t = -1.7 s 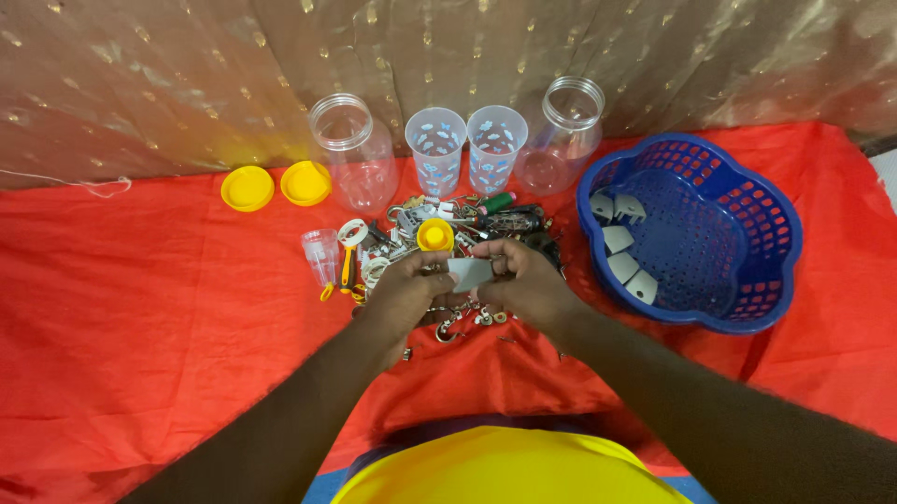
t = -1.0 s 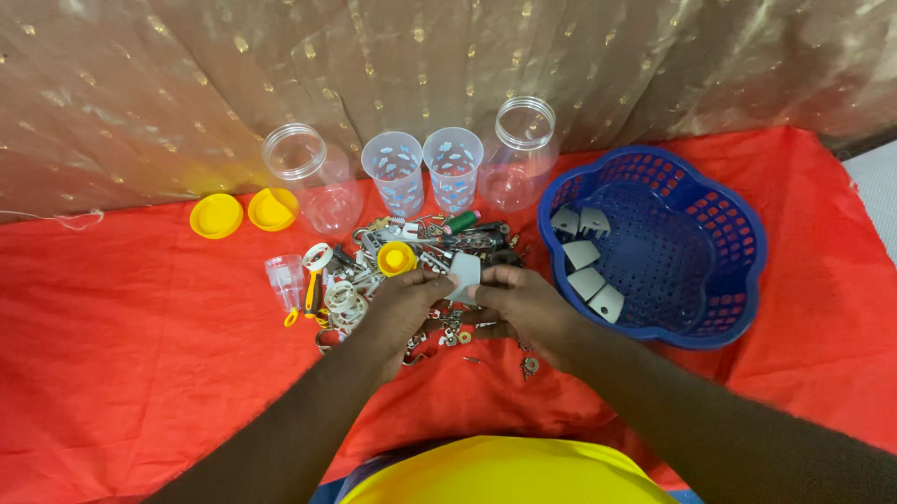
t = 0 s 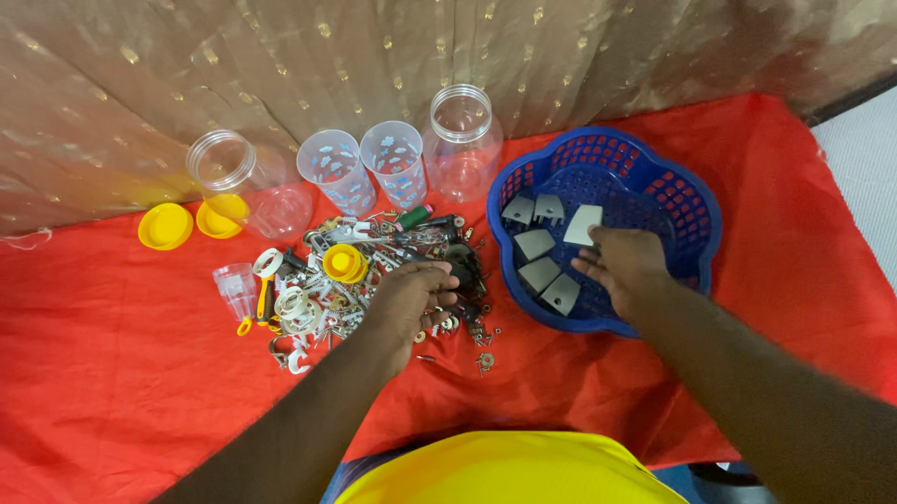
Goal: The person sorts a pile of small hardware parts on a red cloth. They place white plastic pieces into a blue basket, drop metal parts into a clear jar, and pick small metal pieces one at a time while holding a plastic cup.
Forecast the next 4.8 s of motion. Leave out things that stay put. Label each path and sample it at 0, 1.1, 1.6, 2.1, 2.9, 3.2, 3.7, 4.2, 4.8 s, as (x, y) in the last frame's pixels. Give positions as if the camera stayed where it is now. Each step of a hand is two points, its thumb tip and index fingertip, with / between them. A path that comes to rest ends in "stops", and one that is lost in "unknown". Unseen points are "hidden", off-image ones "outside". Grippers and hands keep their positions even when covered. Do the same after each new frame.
plain grey-white plastic cover: (583, 224) (577, 250) stops
left hand: (442, 274)/(448, 268) (438, 279)/(444, 281) (423, 282)/(431, 282) (418, 280)/(425, 283) (407, 286)/(414, 290) (396, 292)/(405, 292) (343, 299)/(351, 298) (304, 286)/(312, 248) (296, 264)/(286, 261)
right hand: (593, 231)/(596, 234) (588, 248)/(581, 229) (537, 213)/(561, 195) (584, 221)/(572, 194) (565, 210)/(553, 191) (559, 210)/(545, 188) (490, 231)/(481, 214) (405, 330)/(395, 312) (405, 332)/(398, 312)

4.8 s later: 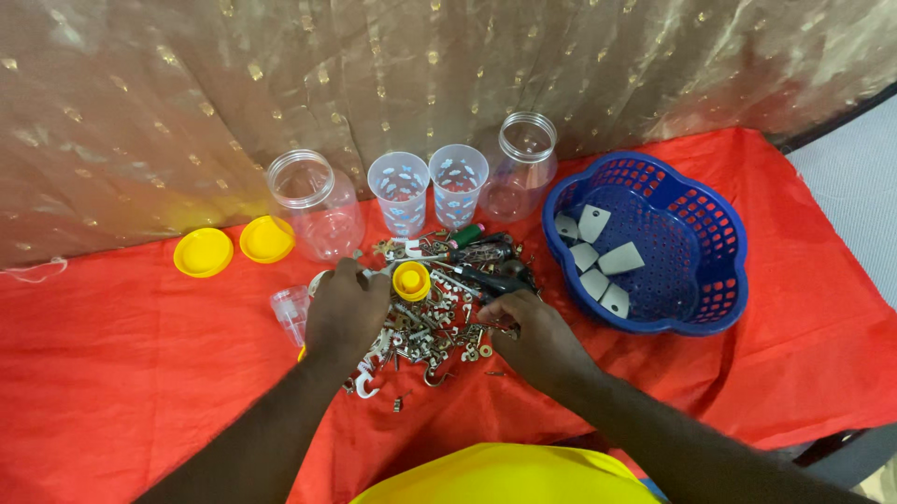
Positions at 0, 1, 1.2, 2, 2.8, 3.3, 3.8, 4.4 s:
plain grey-white plastic cover: hidden (396, 291) (435, 299) (478, 309) (636, 210) (618, 229) (608, 235) (610, 236)
left hand: (377, 280)/(360, 278) (368, 296)/(395, 291) (403, 300)/(431, 301) (454, 295)/(454, 288) (464, 313)/(467, 316) stops
right hand: (494, 336)/(485, 318) (467, 320)/(462, 301) (456, 309)/(451, 282) (476, 334)/(464, 304) (641, 201)/(642, 195) (626, 217)/(626, 217) (618, 233)/(615, 219) (620, 236)/(615, 221)

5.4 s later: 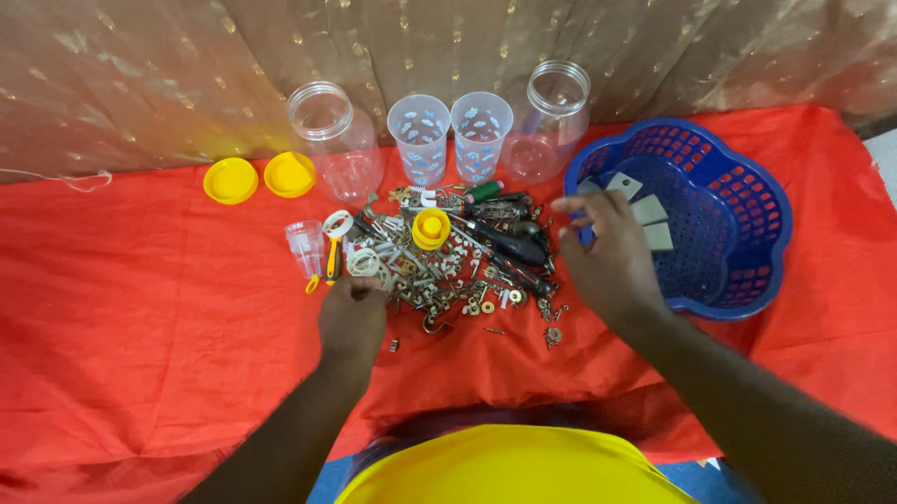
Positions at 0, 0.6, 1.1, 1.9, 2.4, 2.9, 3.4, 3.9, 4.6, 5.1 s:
black-handled screwdriver: (502, 239) (502, 239) (502, 239) (502, 239) (485, 241) (488, 249) (490, 247) (492, 240) (506, 305) (489, 279)
red and black screwdriver: (506, 265) (506, 265) (506, 265) (506, 265) (506, 265) (506, 265) (506, 265) (506, 265) (478, 265) (445, 274)
small yellow bottle: (430, 230) (430, 230) (430, 230) (430, 230) (430, 230) (430, 230) (430, 230) (430, 230) (395, 243) (371, 234)
left hand: (378, 294)/(376, 288) (359, 324)/(344, 306) (365, 303)/(347, 273) (363, 296)/(356, 268) (369, 299)/(363, 271) (382, 300)/(368, 275) (376, 294)/(363, 252) (374, 294)/(349, 262) (456, 278)/(462, 300) (443, 273)/(451, 276)
right hand: (567, 236)/(561, 204) (531, 313)/(557, 272) (532, 288)/(538, 245) (507, 287)/(509, 236) (505, 293)/(497, 260) (500, 297)/(497, 265) (494, 301)/(492, 258) (497, 305)/(503, 262) (510, 290)/(497, 295) (487, 285)/(501, 297)

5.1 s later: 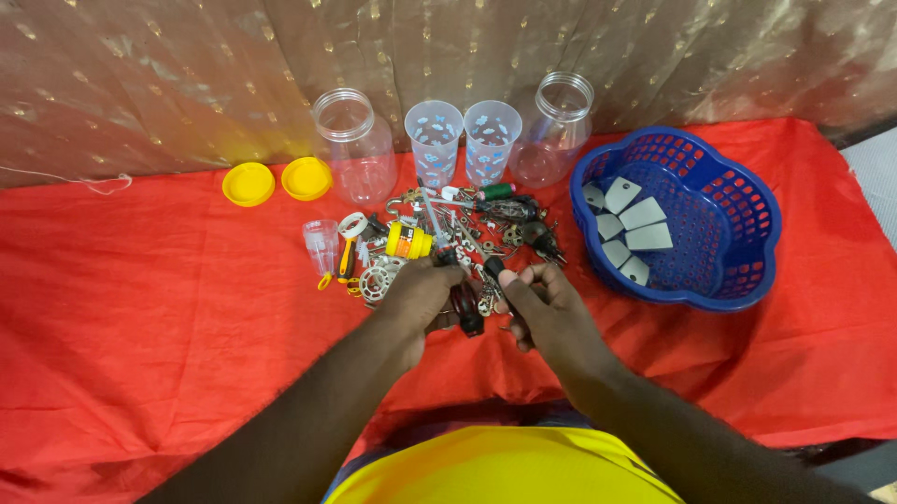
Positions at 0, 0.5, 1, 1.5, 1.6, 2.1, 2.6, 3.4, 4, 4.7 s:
black-handled screwdriver: (502, 277) (495, 291) (522, 287) (511, 285) (502, 293) (529, 270) (567, 79) (614, 33) (576, 87) (569, 84)
red and black screwdriver: (454, 277) (413, 258) (396, 238) (430, 229) (421, 221) (404, 244) (421, 270) (419, 254) (420, 264) (430, 266)
left hand: (461, 270)/(468, 273) (428, 230)/(437, 237) (424, 222)/(422, 233) (444, 210)/(449, 217) (441, 196)/(445, 205) (404, 208)/(431, 241) (426, 236)/(444, 247) (426, 224)/(440, 237) (426, 234)/(441, 244) (431, 228)/(455, 247)
right hand: (505, 279)/(518, 292) (512, 288)/(510, 289) (540, 289)/(520, 305) (512, 260)/(490, 289) (498, 271)/(484, 301) (522, 250)/(511, 245) (583, 89)/(580, 76) (619, 44)/(625, 29) (579, 74)/(578, 67) (562, 115)/(567, 98)

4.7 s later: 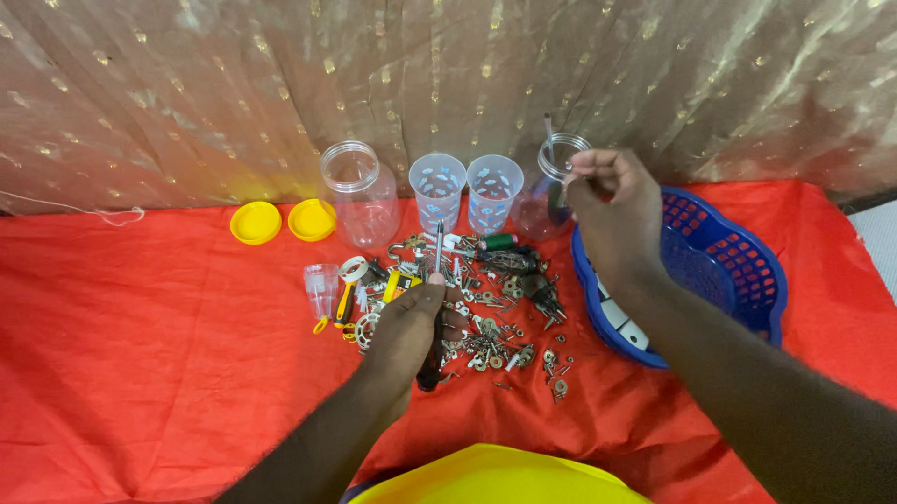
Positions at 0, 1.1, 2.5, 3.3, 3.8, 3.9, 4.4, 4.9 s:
red and black screwdriver: (435, 325) (482, 298) (478, 266) (592, 177) (629, 115) (624, 123) (569, 165) (549, 206)
left hand: (437, 282)/(460, 301) (490, 287)/(498, 324) (479, 314)/(450, 331) (438, 348)/(425, 365) (439, 337)/(429, 356) (438, 334)/(430, 352) (435, 315)/(424, 337) (423, 326)/(420, 345)
right hand: (566, 181)/(571, 166) (521, 228)/(506, 235) (537, 191)/(525, 199) (668, 113)/(675, 119) (709, 41)/(718, 54) (693, 53)/(701, 63) (590, 111)/(594, 110) (578, 165)/(591, 142)

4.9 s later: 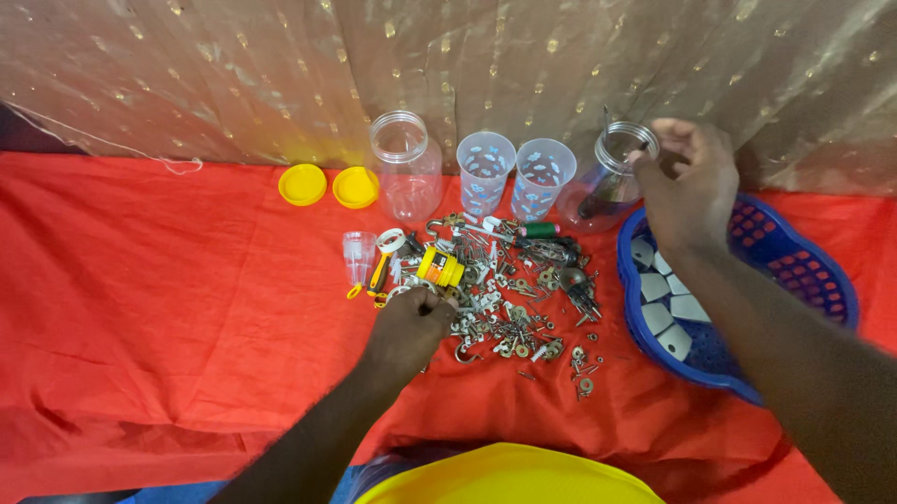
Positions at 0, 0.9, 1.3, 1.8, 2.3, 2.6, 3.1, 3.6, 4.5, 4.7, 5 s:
dark translucent-handled screwdriver: (535, 248) (527, 255) (531, 249) (518, 270) (475, 253) (523, 282) (591, 232) (782, 105) (639, 169) (637, 170) (648, 172)
left hand: (454, 303)/(448, 321) (433, 292)/(429, 313) (436, 282)/(438, 301) (454, 206)/(472, 221) (415, 158)/(435, 181) (511, 187)/(522, 212) (476, 199)/(480, 212) (475, 239)/(482, 262) (566, 163)/(563, 161) (612, 130)/(594, 101) (649, 129)/(645, 106)
right hand: (640, 155)/(659, 132) (536, 279)/(538, 241) (540, 267)/(539, 240) (517, 292)/(515, 284) (549, 303)/(553, 300) (509, 258)/(505, 257) (601, 210)/(587, 214) (835, 75)/(842, 60) (667, 140)/(667, 131) (673, 150)/(679, 132) (680, 150)/(674, 137)

